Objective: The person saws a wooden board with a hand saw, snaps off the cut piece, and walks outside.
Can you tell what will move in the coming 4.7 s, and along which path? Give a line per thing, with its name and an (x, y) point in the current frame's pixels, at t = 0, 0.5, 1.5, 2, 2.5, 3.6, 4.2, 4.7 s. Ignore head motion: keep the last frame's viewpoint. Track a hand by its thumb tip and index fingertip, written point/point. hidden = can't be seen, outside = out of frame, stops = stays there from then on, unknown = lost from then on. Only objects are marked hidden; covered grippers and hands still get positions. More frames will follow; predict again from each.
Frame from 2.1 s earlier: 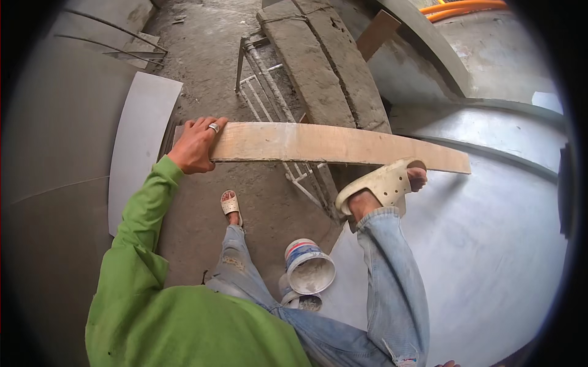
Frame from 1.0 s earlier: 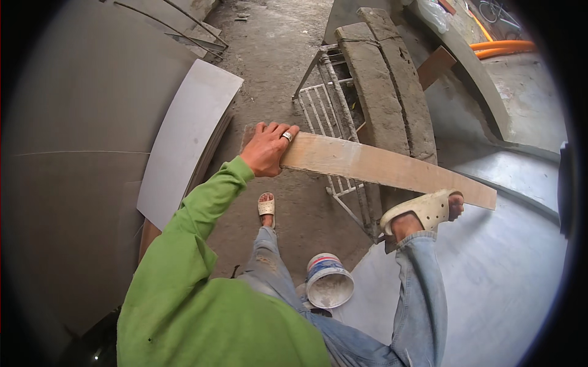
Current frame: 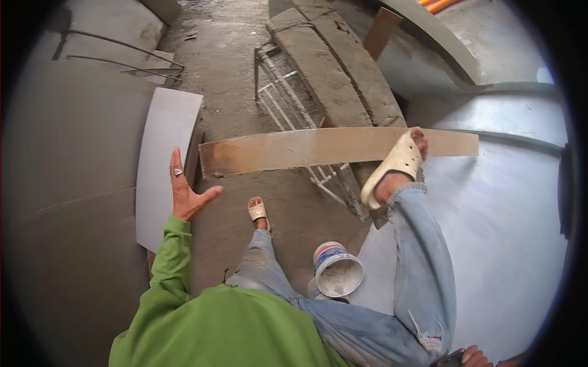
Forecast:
long wooden board: (354, 144) (338, 145) (347, 144) (359, 153) (357, 153) (354, 153) (357, 154) (352, 157)
hand saw with orange handle: (448, 361) (453, 352) (424, 263) (305, 230) (298, 204) (301, 234) (284, 173) (293, 213)
left hand: (220, 191)/(179, 148) (211, 150)/(219, 163) (257, 139)/(246, 148) (278, 154)/(269, 162) (278, 154)/(271, 163) (279, 153)/(265, 166) (271, 151)/(263, 159) (267, 152)/(264, 166)

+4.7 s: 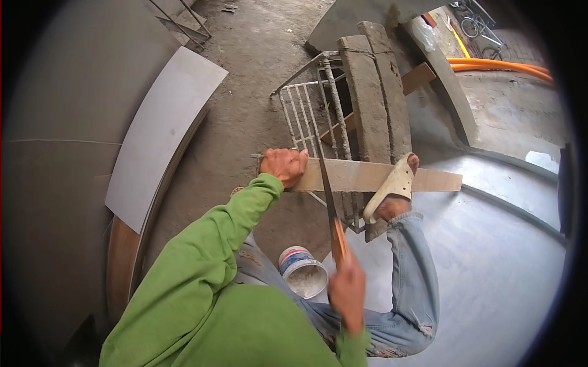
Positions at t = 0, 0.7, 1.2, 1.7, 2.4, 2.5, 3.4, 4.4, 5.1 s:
long wooden board: (365, 176) (372, 179) (370, 179) (365, 175) (366, 177) (373, 180) (364, 177) (362, 175) (376, 181)
hand saw with orange handle: (333, 213) (328, 156) (327, 158) (331, 233) (327, 192) (331, 156) (327, 223) (333, 248) (330, 162)
left hand: (306, 151)/(292, 162) (312, 155)/(299, 163) (309, 155)/(297, 165) (301, 154)/(287, 164) (308, 156)/(294, 166) (317, 155)/(302, 164) (301, 153)/(288, 162) (299, 155)/(287, 164) (311, 158)/(298, 163)
right hand: (344, 254)/(339, 244) (335, 190)/(329, 192) (329, 184)/(323, 191) (349, 284)/(340, 275) (337, 230)/(332, 232) (339, 188)/(337, 196) (336, 267)/(332, 259) (348, 299)/(343, 288) (336, 206)/(332, 209)

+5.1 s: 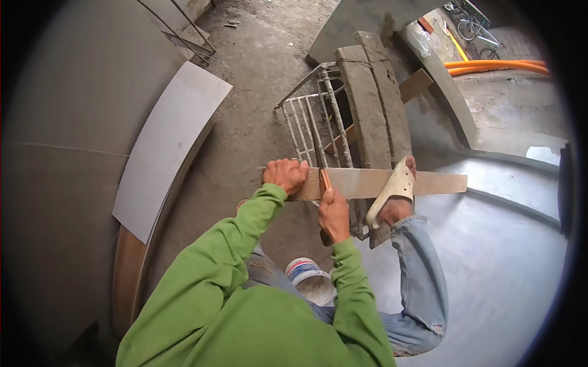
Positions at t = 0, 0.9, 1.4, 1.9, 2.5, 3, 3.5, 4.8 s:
long wooden board: (369, 183) (355, 180) (369, 184) stops
hand saw with orange handle: (322, 167) (331, 245) (342, 250) (315, 167) (321, 205) (330, 241) (313, 177) (309, 160)
right hand: (331, 209)/(327, 213) (344, 278)/(341, 272) (338, 249)/(334, 244) (320, 170)/(320, 179) (328, 230)/(325, 223) (342, 276)/(338, 263) (315, 189)/(316, 192) (321, 169)/(321, 178)

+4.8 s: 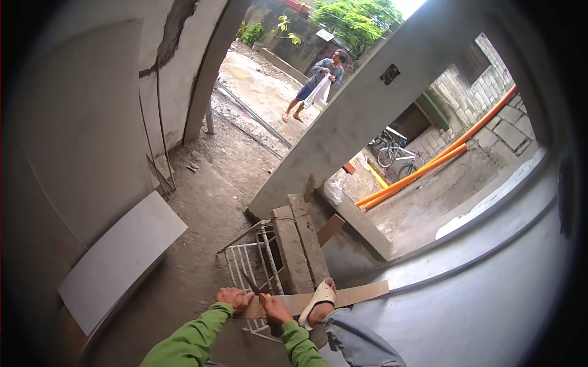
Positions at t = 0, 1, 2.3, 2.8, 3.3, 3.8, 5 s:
hand saw with orange handle: (256, 291) (260, 297) (262, 294) (265, 307) (267, 310) (279, 334) (258, 311)
right hand: (265, 297)/(265, 304) (267, 305)/(266, 310) (273, 317)/(271, 305) (281, 332)/(276, 318) (281, 333)/(278, 319) (284, 348)/(281, 335) (263, 321)/(264, 308)

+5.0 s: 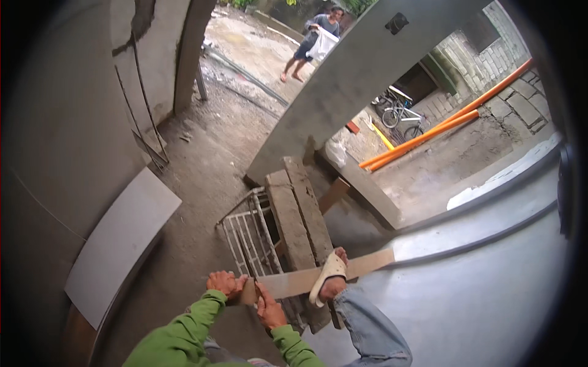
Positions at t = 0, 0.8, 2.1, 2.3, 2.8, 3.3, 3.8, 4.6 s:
hand saw with orange handle: (257, 288) (284, 334) (285, 332) (263, 280) (260, 284) (257, 284) (285, 330) (289, 335)
right hand: (262, 299)/(263, 284) (305, 365)/(300, 350) (305, 361)/(298, 346) (278, 323)/(278, 309) (268, 308)/(267, 295) (259, 299)/(261, 284) (303, 361)/(299, 344) (304, 365)/(301, 345)

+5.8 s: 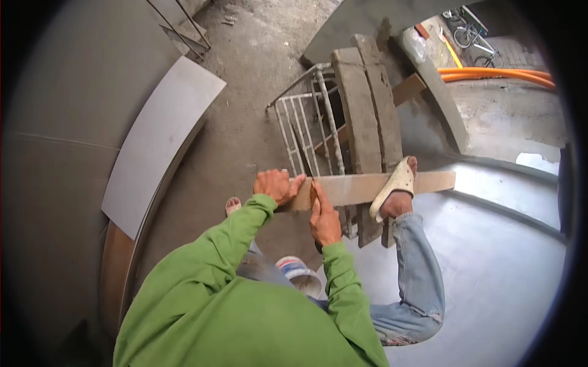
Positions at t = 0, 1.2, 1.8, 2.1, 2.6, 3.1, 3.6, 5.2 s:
hand saw with orange handle: (311, 183) (333, 251) (325, 196) (340, 265) (322, 193) (319, 196) (339, 261) (332, 243)
left hand: (304, 173)/(283, 177) (303, 179)/(281, 185) (307, 179)/(286, 183) (304, 179)/(282, 185) (309, 178)/(286, 182) (309, 181)/(286, 184) (305, 180)/(283, 185) (307, 187)/(285, 190)
right hand: (319, 195)/(319, 183) (345, 283)/(346, 257) (332, 220)/(330, 203) (349, 304)/(354, 278) (327, 214)/(326, 196) (318, 224)/(327, 204) (354, 297)/(354, 275) (341, 267)/(344, 243)

